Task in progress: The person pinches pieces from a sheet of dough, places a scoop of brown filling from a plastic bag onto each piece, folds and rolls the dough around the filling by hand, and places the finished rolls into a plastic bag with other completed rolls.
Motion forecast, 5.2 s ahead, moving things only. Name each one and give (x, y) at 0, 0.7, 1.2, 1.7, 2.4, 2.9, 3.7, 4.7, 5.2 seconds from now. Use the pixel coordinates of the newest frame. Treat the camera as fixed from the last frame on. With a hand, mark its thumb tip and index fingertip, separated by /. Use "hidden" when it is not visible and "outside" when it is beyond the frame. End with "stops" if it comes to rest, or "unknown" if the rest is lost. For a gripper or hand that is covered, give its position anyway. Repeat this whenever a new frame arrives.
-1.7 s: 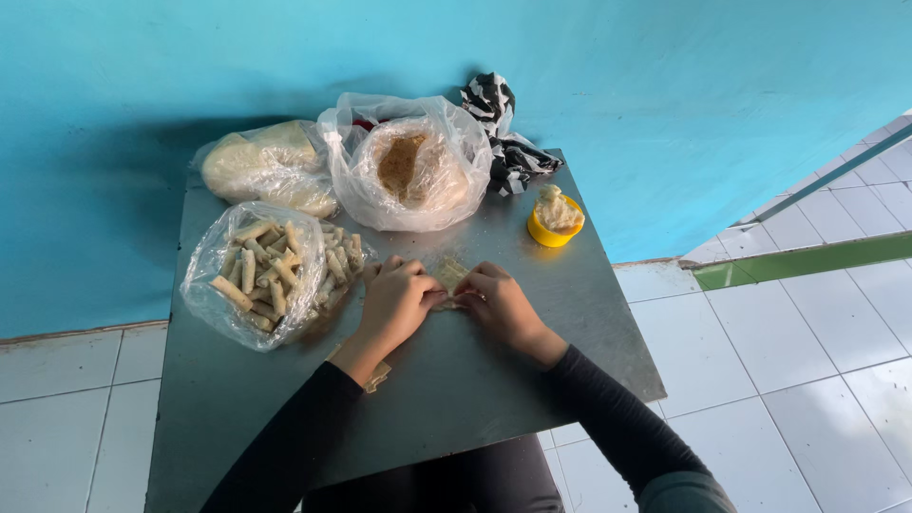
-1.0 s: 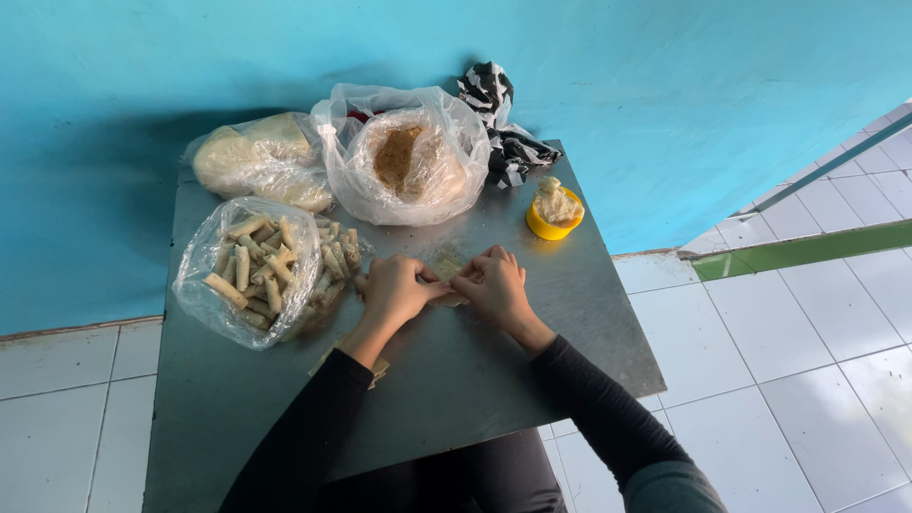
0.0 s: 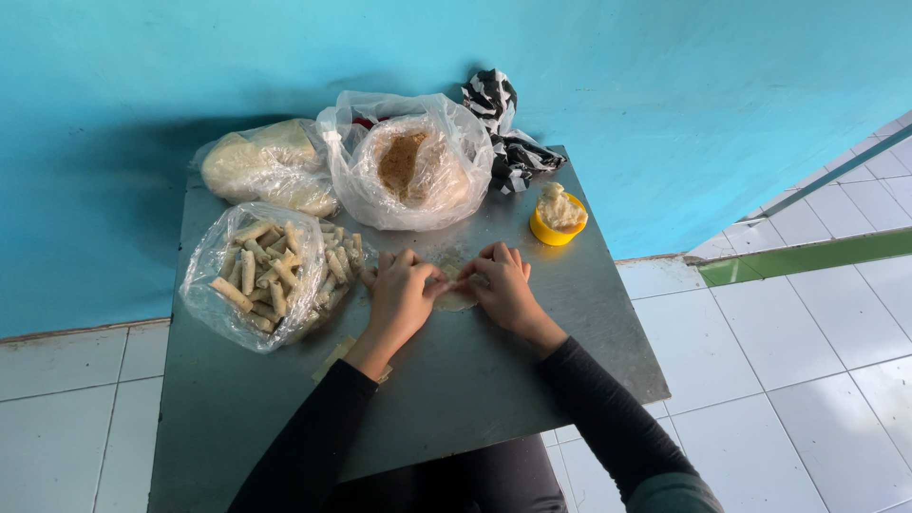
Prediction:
thin dough wrapper (filled roll): (453, 281) (454, 263) (434, 223) hidden hidden hidden hidden hidden hidden
small clear plastic spoon: hidden hidden hidden hidden (413, 164) (430, 176) (490, 279) (491, 254) (465, 200)
right hand: (464, 286)/(462, 278) (482, 268)/(456, 257) (431, 233)/(436, 226) (387, 192)/(368, 167) (416, 155)/(418, 149) (443, 153)/(434, 155) (524, 272)/(509, 272) (529, 271)/(518, 265) (482, 216)/(475, 199)

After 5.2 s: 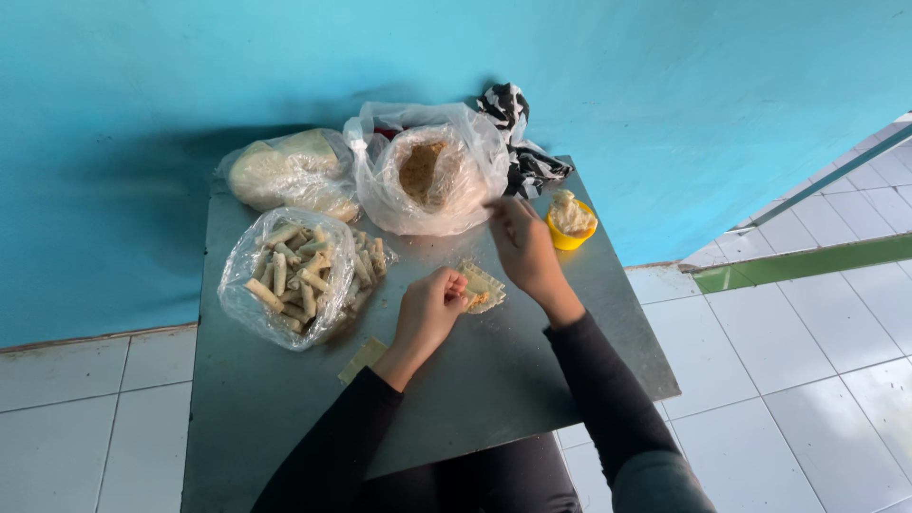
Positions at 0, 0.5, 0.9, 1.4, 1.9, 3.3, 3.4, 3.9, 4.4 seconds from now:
thin dough wrapper (filled roll): (480, 289) (474, 288) (471, 282) (469, 280) (466, 292) (462, 280) (461, 281) (457, 271) (413, 256)
left hand: (466, 297)/(461, 283) (461, 297)/(454, 292) (468, 315)/(461, 298) (465, 298)/(455, 293) (460, 288)/(458, 284) (457, 283)/(452, 282) (456, 284)/(450, 282) (443, 260)/(435, 252) (444, 285)/(431, 279)
right hand: (493, 222)/(487, 205) (495, 297)/(501, 290) (480, 307)/(474, 291) (471, 303)/(469, 294) (465, 285)/(467, 280) (474, 289)/(472, 279) (473, 286)/(472, 280) (461, 257)/(475, 249) (420, 271)/(421, 255)

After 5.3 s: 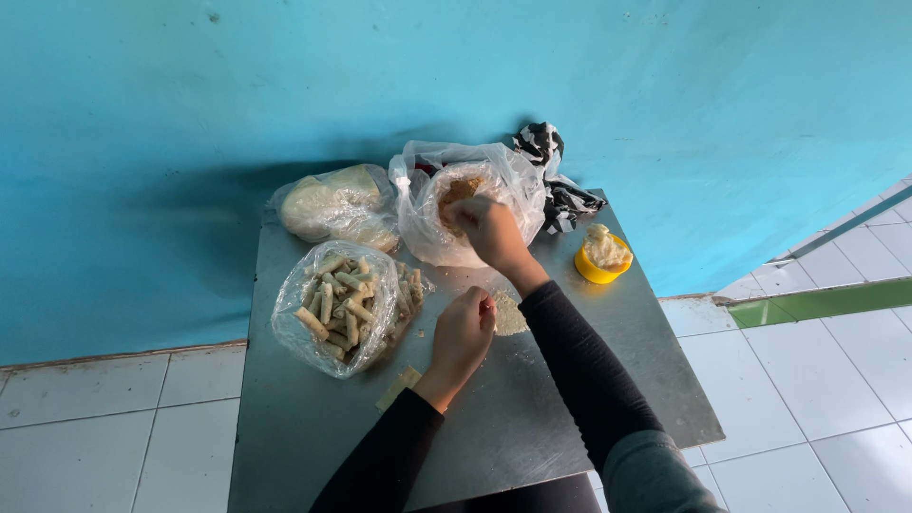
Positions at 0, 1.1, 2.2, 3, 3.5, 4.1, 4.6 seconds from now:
small clear plastic spoon: (452, 212) (468, 205) (508, 243) (517, 318) (527, 291) hidden hidden
right hand: (455, 218)/(451, 208) (473, 205)/(467, 204) (556, 246)/(538, 241) (544, 325)/(532, 319) (563, 307)/(553, 298) (528, 294)/(530, 280) (525, 319)/(528, 313)

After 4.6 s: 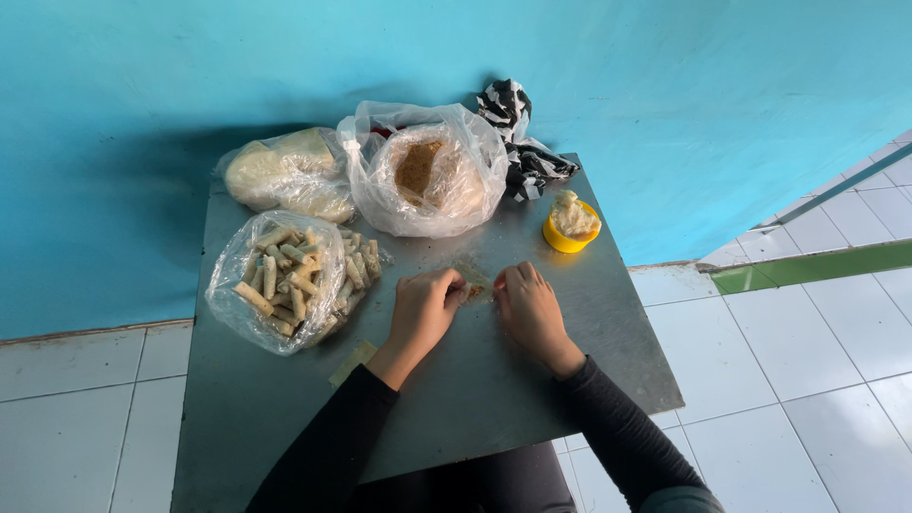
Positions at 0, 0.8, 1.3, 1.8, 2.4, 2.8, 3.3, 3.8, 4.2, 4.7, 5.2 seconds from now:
thin dough wrapper (filled roll): (473, 282) (475, 283) (469, 277) (466, 276) (467, 273) (469, 281) (463, 272) (459, 272) (462, 275) (459, 268) (456, 260)
left hand: (464, 292)/(460, 288) (459, 302)/(458, 301) (460, 298)/(462, 295) (457, 288)/(457, 289) (466, 286)/(458, 285) (462, 279)/(454, 270) (452, 283)/(454, 284) (459, 278)/(446, 273) (462, 291)/(449, 279) (454, 265)/(445, 263) (447, 252)/(434, 245)
right hand: (497, 291)/(500, 284) (496, 285)/(499, 280) (476, 293)/(487, 270) (472, 306)/(469, 287) (470, 299)/(469, 283) (467, 280)/(475, 269) (468, 291)/(467, 281) (464, 280)/(470, 270) (467, 283)/(469, 272) (465, 269)/(470, 261) (459, 256)/(462, 246)

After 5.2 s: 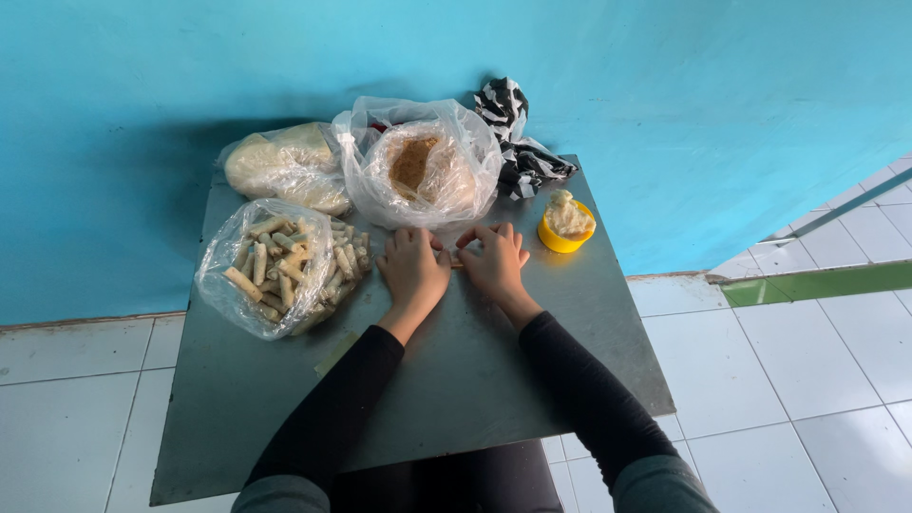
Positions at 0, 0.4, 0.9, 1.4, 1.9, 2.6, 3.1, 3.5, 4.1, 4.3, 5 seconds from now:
thin dough wrapper (filled roll): (455, 259) (453, 256) (455, 249) (459, 243) (292, 224) hidden hidden hidden hidden hidden hidden
thin pale dough wrapper: (336, 353) (336, 353) (336, 353) (336, 353) (336, 353) (382, 331) (449, 252) (448, 261) (446, 260) (435, 253) (406, 248)
thin pale dough wrapper: hidden hidden hidden hidden hidden hidden hidden hidden (454, 261) (469, 248) (450, 275)
left hand: (446, 251)/(433, 244) (439, 242)/(434, 238) (447, 257)/(442, 247) (453, 247)/(446, 241) (298, 225)/(269, 207) (369, 317)/(360, 313) (452, 249)/(446, 242) (448, 267)/(444, 261) (432, 253)/(439, 252) (421, 250)/(425, 249) (403, 243)/(400, 244)
right hand: (458, 255)/(462, 246) (484, 251)/(458, 243) (485, 241)/(469, 223) (483, 236)/(473, 221) (469, 243)/(461, 230) (380, 326)/(377, 318) (458, 246)/(450, 244) (451, 262)/(447, 260) (469, 251)/(458, 249) (491, 238)/(465, 237) (456, 294)/(452, 288)

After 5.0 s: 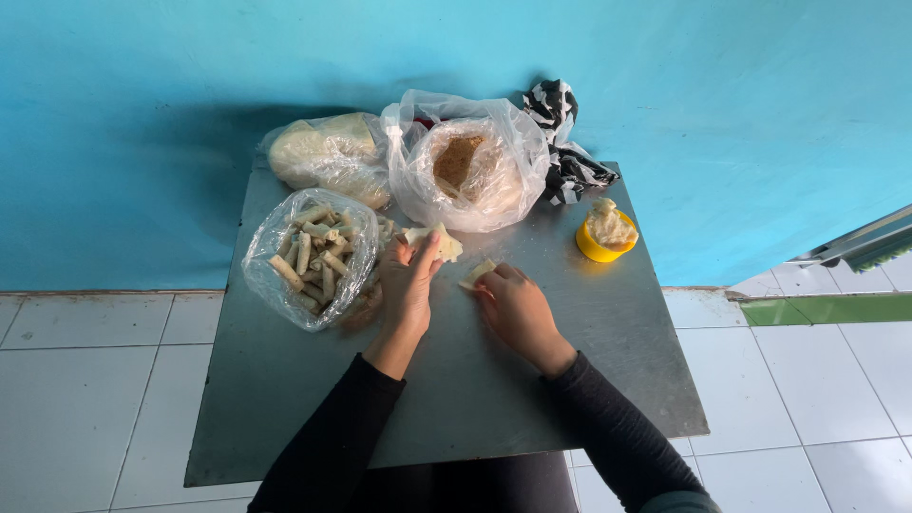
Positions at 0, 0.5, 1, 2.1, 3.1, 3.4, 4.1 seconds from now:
thin pale dough wrapper: (435, 244) (455, 252) (481, 266) (485, 287) (492, 290) stops
thin pale dough wrapper: (477, 274) (477, 276) (492, 296) hidden hidden hidden hidden
left hand: (433, 238)/(429, 239) (449, 249)/(436, 246) (472, 258)/(463, 247) (472, 288)/(460, 276) (478, 293)/(466, 293) (478, 290)/(467, 289) (475, 312)/(483, 302)
right hand: (483, 294)/(479, 287) (479, 300)/(477, 289) (506, 255)/(496, 242) (492, 283)/(499, 271) (628, 241)/(603, 209) (625, 246)/(600, 216) (548, 285)/(521, 266)

